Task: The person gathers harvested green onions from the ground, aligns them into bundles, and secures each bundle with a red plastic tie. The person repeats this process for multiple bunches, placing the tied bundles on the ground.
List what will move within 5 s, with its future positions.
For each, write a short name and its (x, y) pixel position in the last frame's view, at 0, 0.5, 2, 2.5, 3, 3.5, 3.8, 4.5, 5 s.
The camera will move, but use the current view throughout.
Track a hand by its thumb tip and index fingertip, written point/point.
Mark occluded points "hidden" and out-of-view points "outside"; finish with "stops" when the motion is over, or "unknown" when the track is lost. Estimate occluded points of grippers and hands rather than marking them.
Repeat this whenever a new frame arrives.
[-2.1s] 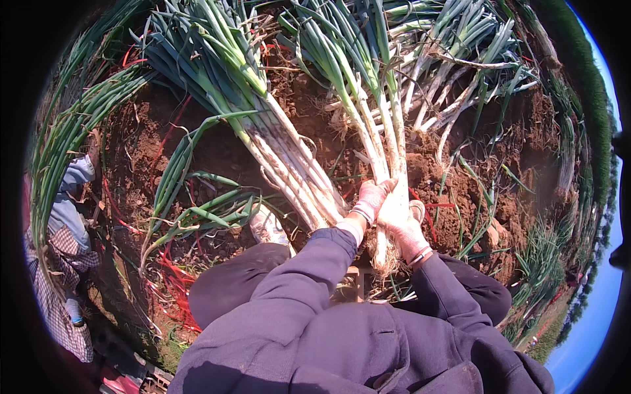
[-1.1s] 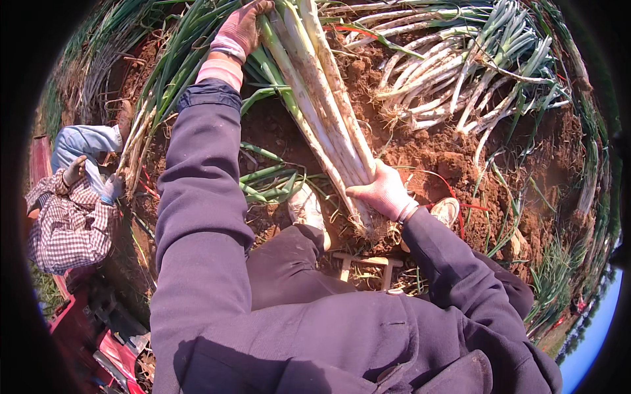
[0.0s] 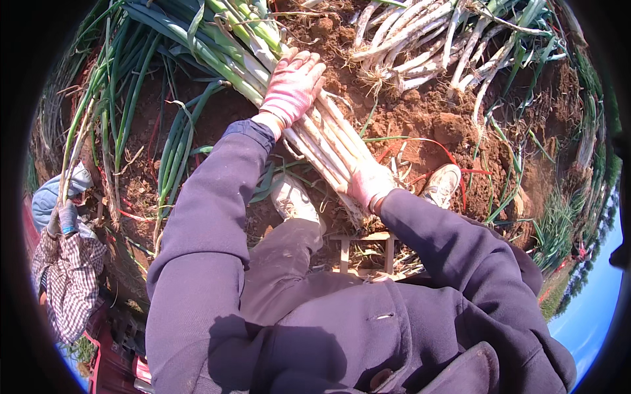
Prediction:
bunch of green onions: (301, 98) (291, 88) hidden hidden hidden hidden hidden hidden hidden
bunch of green onions: hidden hidden (518, 41) (518, 41) (518, 41) (530, 35) (511, 64) (489, 41) (516, 57)
left hand: (320, 78)/(321, 64) (317, 83)/(316, 72) (275, 68)/(255, 51) (287, 72)/(263, 53) (288, 74)/(259, 56) (287, 76)/(258, 57) (290, 72)/(263, 52) (287, 71)/(263, 52) (294, 66)/(269, 49)
right hand: (336, 191)/(354, 177) (336, 157)/(351, 141) (454, 77)/(459, 77) (483, 24)/(474, 33) (499, 30)/(491, 30) (524, 36)/(517, 33) (471, 99)/(478, 103) (442, 64)/(455, 77) (475, 74)/(481, 83)

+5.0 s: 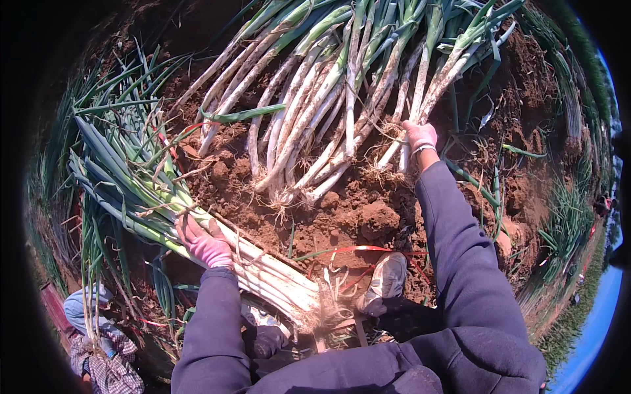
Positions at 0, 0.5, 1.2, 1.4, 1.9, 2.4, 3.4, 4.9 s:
bunch of green onions: (442, 74) (448, 77) (485, 336) hidden (322, 236) (269, 206) (285, 223) (290, 201)
left hand: (210, 220)/(185, 214) (213, 219)/(187, 214) (413, 272)/(415, 272) (414, 265)/(417, 263) (334, 240)/(362, 215) (318, 233)/(337, 221) (338, 251)/(347, 247) (339, 246)/(340, 242)
right hand: (402, 124)/(416, 128) (421, 142)/(426, 142) (508, 334)/(493, 327) unknown

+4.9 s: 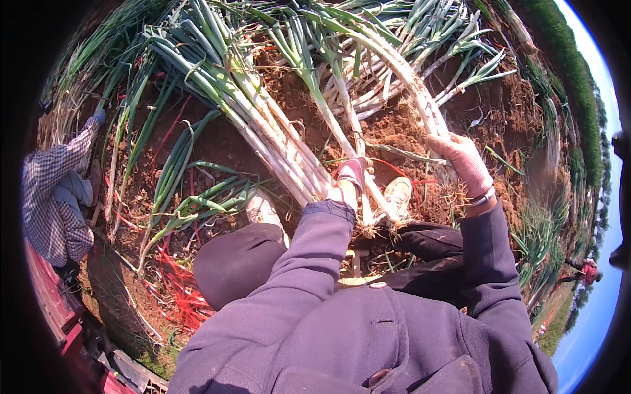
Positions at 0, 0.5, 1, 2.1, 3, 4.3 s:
bunch of green onions: (370, 84) (367, 114) (369, 106) (366, 97) (255, 114) (252, 92)
left hand: (369, 157)/(368, 157) (378, 150)/(384, 152) (364, 133)/(367, 130) (347, 77)/(362, 76) (228, 91)/(226, 97) (260, 68)/(254, 47)
right hand: (423, 147)/(421, 147) (394, 189)/(385, 187) (397, 189)/(393, 180) (388, 259)/(392, 241) (303, 205)/(312, 181) (295, 208)/(314, 164)

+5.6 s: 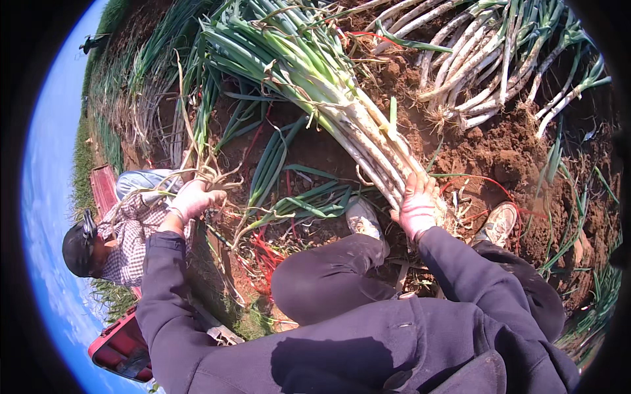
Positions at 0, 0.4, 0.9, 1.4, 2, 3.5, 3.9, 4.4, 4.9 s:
bunch of green onions: hidden hidden hidden (512, 42) (515, 35) (520, 211) (500, 135) (353, 96) (374, 114)
left hand: (219, 190)/(217, 181) (296, 103)/(307, 84) (289, 79)/(294, 62) (374, 118)/(366, 117) (374, 123)/(367, 124) (508, 189)/(516, 201) outside (320, 70)/(311, 62) (386, 129)/(388, 116)
right hand: (392, 213)/(414, 171) (392, 216)/(414, 173) (392, 216)/(415, 174) (389, 218)/(412, 175) (496, 85)/(503, 87) (476, 287)/(469, 283) (457, 273)/(467, 257) (428, 210)/(440, 201) (430, 200)/(442, 195)

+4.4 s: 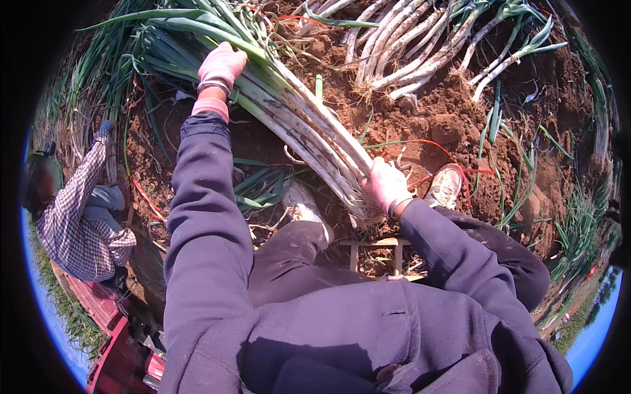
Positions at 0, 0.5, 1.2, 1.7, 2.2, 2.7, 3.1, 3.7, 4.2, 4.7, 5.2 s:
bunch of green onions: (276, 74) (298, 91) (289, 92) (280, 89) hidden hidden hidden hidden hidden hidden hidden
bunch of green onions: hidden hidden hidden (458, 44) (458, 44) (465, 49) (467, 48) (461, 62) (458, 64) (462, 54) (470, 123)
left hand: (243, 54)/(235, 48) (312, 105)/(314, 92) (322, 110)/(323, 85) (287, 74)/(288, 51) (291, 76)/(265, 55) (289, 74)/(262, 56) (286, 76)/(258, 59) (287, 76)/(262, 56) (290, 73)/(263, 54) (292, 71)/(268, 52) (472, 142)/(488, 158)
right hand: (366, 181)/(378, 171) (367, 172)/(379, 166) (341, 170)/(365, 152) (330, 199)/(364, 150) (401, 87)/(403, 98) (430, 84)/(432, 94) (457, 70)/(458, 80) (418, 86)/(421, 98) (410, 91)/(411, 94) (439, 70)/(426, 66) (488, 254)/(468, 251)

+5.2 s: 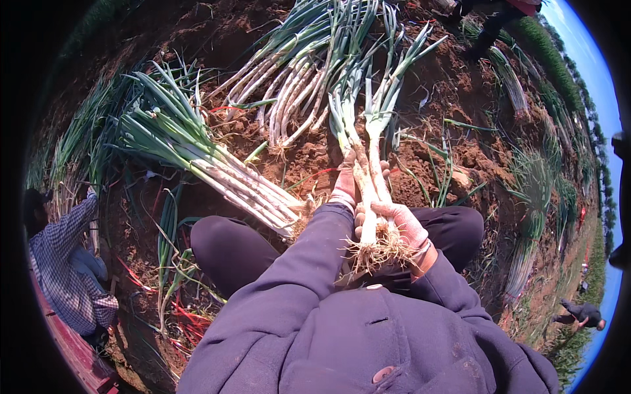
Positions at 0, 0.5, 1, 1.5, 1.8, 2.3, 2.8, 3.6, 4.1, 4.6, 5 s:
bunch of green onions: (363, 143) (349, 60) (286, 145) (294, 139) (299, 110) (284, 144) (285, 149) (294, 152) (288, 128) (213, 149) (241, 171)
left hand: (351, 149)/(378, 156) (339, 38)/(353, 39) (296, 161)/(297, 162) (283, 155)/(293, 159) (290, 156)/(293, 163) (285, 161)/(294, 159) (292, 168)/(300, 167) (299, 167)/(310, 174) (231, 115)/(260, 98) (171, 135)/(174, 142) (221, 182)/(207, 195)
right hand: (375, 203)/(359, 210) (386, 221)/(363, 204) (306, 194)/(305, 196) (320, 179)/(319, 182) (306, 159)/(304, 161) (313, 189)/(319, 192) (319, 183)/(320, 191) (320, 204)/(318, 206) (344, 247)/(344, 228) (272, 223)/(281, 208) (279, 230)/(283, 218)

